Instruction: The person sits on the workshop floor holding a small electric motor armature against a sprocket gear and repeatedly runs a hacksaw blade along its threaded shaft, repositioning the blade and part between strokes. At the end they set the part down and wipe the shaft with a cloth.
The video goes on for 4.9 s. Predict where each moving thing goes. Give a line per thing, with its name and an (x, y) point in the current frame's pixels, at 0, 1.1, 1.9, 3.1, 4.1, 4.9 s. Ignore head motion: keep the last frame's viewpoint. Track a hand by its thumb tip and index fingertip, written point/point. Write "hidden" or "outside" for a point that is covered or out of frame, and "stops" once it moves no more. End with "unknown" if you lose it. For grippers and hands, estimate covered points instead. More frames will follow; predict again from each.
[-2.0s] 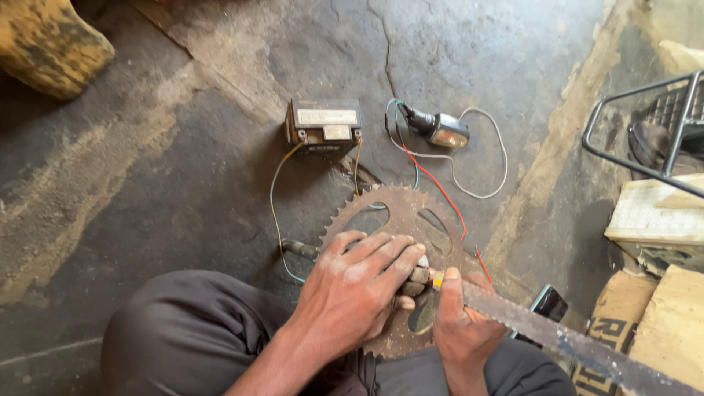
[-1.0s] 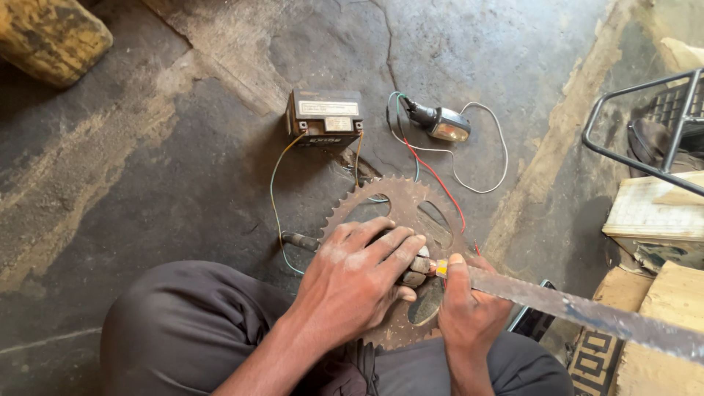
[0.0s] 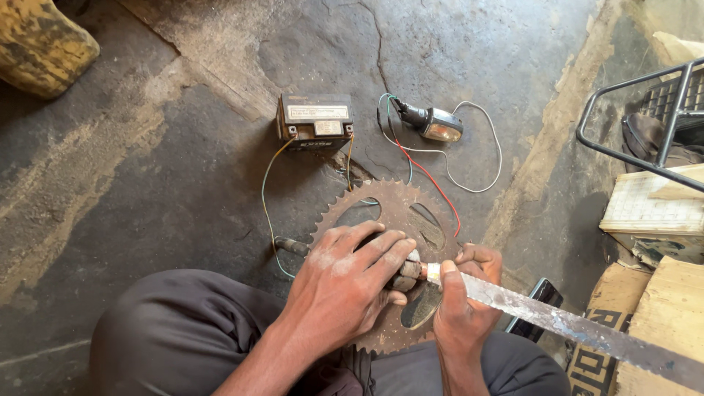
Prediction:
hacksaw blade: (567, 323) (564, 330) (574, 325) (575, 321) (572, 298) (571, 298)

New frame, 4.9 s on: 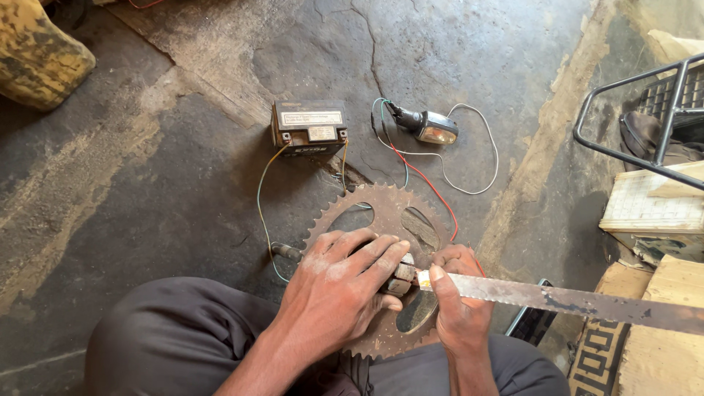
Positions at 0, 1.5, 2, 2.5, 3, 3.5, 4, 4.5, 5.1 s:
small motor armature with threaded shaft: (408, 276) (404, 278) (399, 288) (396, 285) (385, 265) (368, 275) (395, 349) (400, 357) (405, 349)
hacksaw blade: (563, 300) (570, 315) (554, 313) (566, 292) (461, 229) (455, 218) stops
dark purple cloth: (336, 385) (336, 385) (336, 385) (336, 385) (336, 385) (327, 369) outside (424, 367) (470, 340)
left hand: (400, 307)/(402, 242) (397, 306)/(393, 244) (391, 326)/(380, 254) (386, 329)/(378, 252) (393, 301)/(368, 230) (371, 273)/(358, 271) (410, 365)/(380, 322) (422, 392)/(388, 322) (414, 352)/(395, 325)
right hand: (434, 272)/(438, 288) (485, 268)/(478, 266) (506, 296)/(490, 294) (483, 281)/(472, 275) (424, 268)/(435, 267) (339, 391)/(346, 374) outside (422, 375)/(418, 345) (509, 382)/(514, 373)

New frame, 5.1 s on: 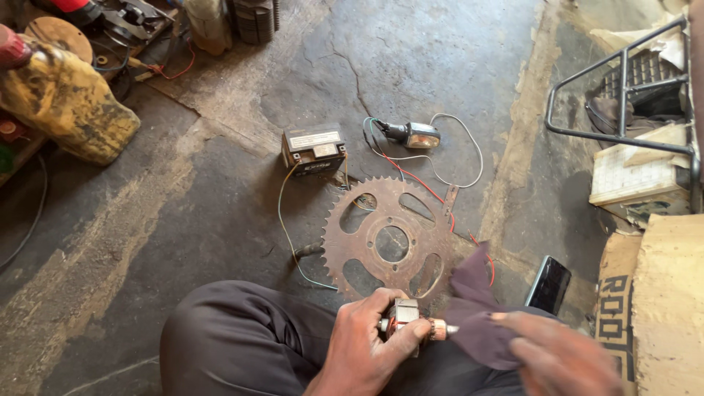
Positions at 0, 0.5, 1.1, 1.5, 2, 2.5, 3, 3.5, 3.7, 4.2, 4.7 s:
small motor armature with threaded shaft: (418, 327) (425, 330) (443, 348) (426, 323) (420, 321) (403, 308) (392, 313) (421, 328) (432, 341) (437, 350) (441, 354)
dark purple cloth: (480, 319) (531, 343) (470, 368) (501, 327) (525, 310) (486, 318) (499, 378) (499, 378) (518, 387) (491, 390) outside
left hand: (425, 326)/(407, 310) (408, 300)/(417, 332) (424, 316)/(441, 346) (415, 313)/(417, 312) (414, 321)/(409, 308) (403, 318)/(387, 289) (391, 324)/(378, 294) (425, 340)/(407, 308) (438, 353)/(416, 321) (449, 368)/(421, 332) (459, 374)/(424, 334)
right hand: (524, 354)/(525, 342) (558, 352)/(570, 317) (481, 366)/(491, 337) (534, 323)/(543, 300) (553, 321)/(578, 294) (568, 326)/(561, 303) outside (536, 373)/(548, 370) (616, 376)/(587, 349) (528, 379)/(531, 351) (510, 383)/(509, 363)

